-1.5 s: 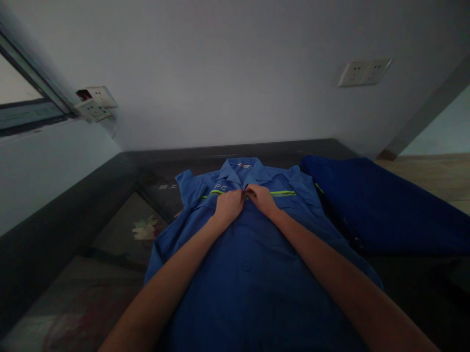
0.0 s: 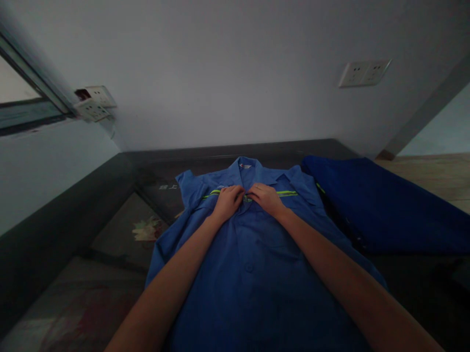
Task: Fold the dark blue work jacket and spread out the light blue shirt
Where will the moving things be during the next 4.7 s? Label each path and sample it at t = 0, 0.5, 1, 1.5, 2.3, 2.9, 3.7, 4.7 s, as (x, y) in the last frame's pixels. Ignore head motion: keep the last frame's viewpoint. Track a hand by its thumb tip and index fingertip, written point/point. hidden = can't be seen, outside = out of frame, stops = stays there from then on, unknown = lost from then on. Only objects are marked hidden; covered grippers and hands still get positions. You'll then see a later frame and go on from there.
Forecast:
light blue work shirt: (250, 254) (249, 253) (249, 251) (246, 250) (234, 256) (234, 255) (230, 256) (232, 261)
left hand: (243, 193)/(245, 194) (221, 177)/(225, 178) (242, 192)/(247, 192) outside/(267, 301) (177, 233)/(188, 215) (242, 326)/(265, 296) (259, 216)/(260, 221) (255, 220)/(257, 215)
right hand: (248, 196)/(248, 196) (262, 182)/(257, 181) (259, 188)/(256, 188) (261, 187)/(257, 187) (318, 211)/(316, 211) (282, 205)/(272, 202) (261, 210)/(263, 213) (260, 218)/(265, 220)

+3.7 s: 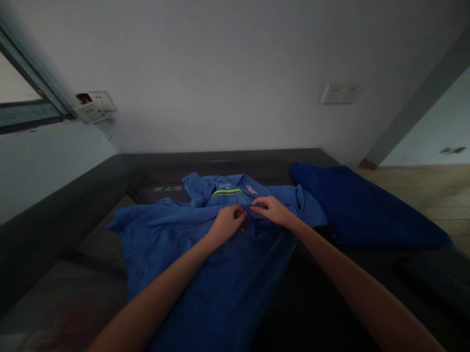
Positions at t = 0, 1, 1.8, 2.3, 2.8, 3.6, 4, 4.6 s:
left hand: (247, 214)/(248, 219) (244, 217)/(246, 213) (246, 216)/(244, 220) (245, 217)/(242, 223) (247, 218)/(247, 220) (247, 219)/(247, 219) (248, 218)/(248, 222) (215, 225)/(214, 228)
right hand: (249, 208)/(251, 212) (248, 215)/(253, 218) (250, 213)/(252, 216) (248, 217)/(249, 219) (253, 213)/(253, 213) (253, 213)/(252, 213) (259, 209)/(258, 210) (261, 209)/(256, 207)

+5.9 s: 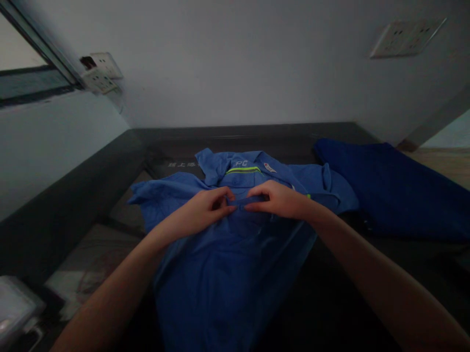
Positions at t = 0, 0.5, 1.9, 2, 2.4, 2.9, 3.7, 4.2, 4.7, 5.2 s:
left hand: (235, 208)/(234, 205) (239, 205)/(238, 213) (237, 207)/(233, 212) (239, 207)/(235, 213) (243, 211)/(242, 202) (245, 215)/(245, 204) (244, 213)/(242, 212) (239, 205)/(247, 197) (228, 213)/(228, 209) (235, 212)/(235, 208)
right hand: (243, 209)/(249, 211) (244, 202)/(247, 206) (245, 207)/(248, 213) (246, 207)/(248, 212) (250, 206)/(253, 211) (250, 209)/(251, 212) (251, 210)/(249, 211) (251, 206)/(253, 208) (276, 193)/(277, 195) (261, 199)/(255, 194)

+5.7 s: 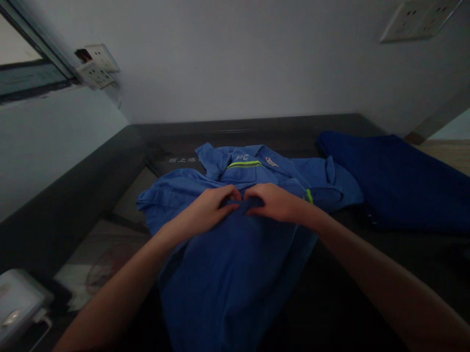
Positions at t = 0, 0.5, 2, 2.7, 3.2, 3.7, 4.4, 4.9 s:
left hand: (236, 205)/(240, 203) (236, 206)/(239, 207) (239, 201)/(233, 210) (237, 205)/(234, 212) (242, 211)/(240, 216) (242, 213)/(244, 201) (244, 209)/(245, 201) (236, 214)/(233, 212)
right hand: (247, 212)/(246, 206) (243, 205)/(250, 209) (242, 203)/(245, 208) (246, 203)/(249, 209) (251, 204)/(254, 211) (250, 210)/(249, 216) (253, 201)/(259, 209) (277, 182)/(288, 191)

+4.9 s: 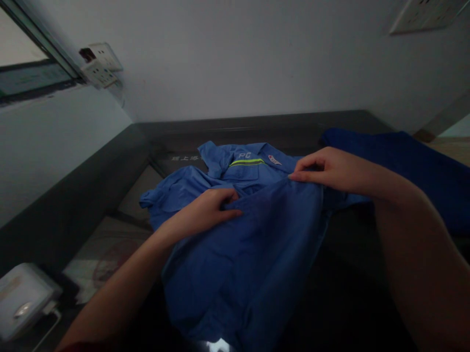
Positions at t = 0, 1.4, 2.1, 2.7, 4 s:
left hand: (241, 211)/(238, 209) (255, 212)/(248, 218) (252, 199)/(241, 206) (250, 196)/(243, 206) (249, 203)/(254, 193)
right hand: (285, 178)/(295, 188) (257, 204)/(258, 204) (257, 200)/(254, 200) (256, 198)/(266, 205) (262, 197)/(268, 205)

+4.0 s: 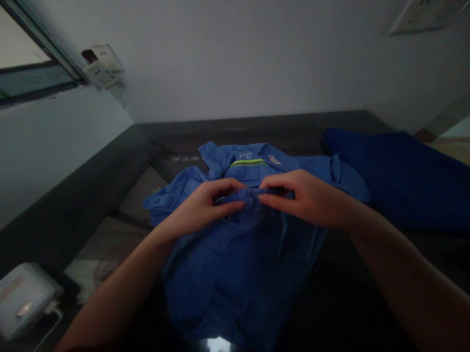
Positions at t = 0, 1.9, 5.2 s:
light blue work shirt: (242, 235) (246, 221) hidden
left hand: (246, 205)/(251, 194) (207, 175)/(210, 169) unknown
right hand: (258, 199)/(264, 207) (292, 187)/(299, 183) (286, 180)/(286, 181)

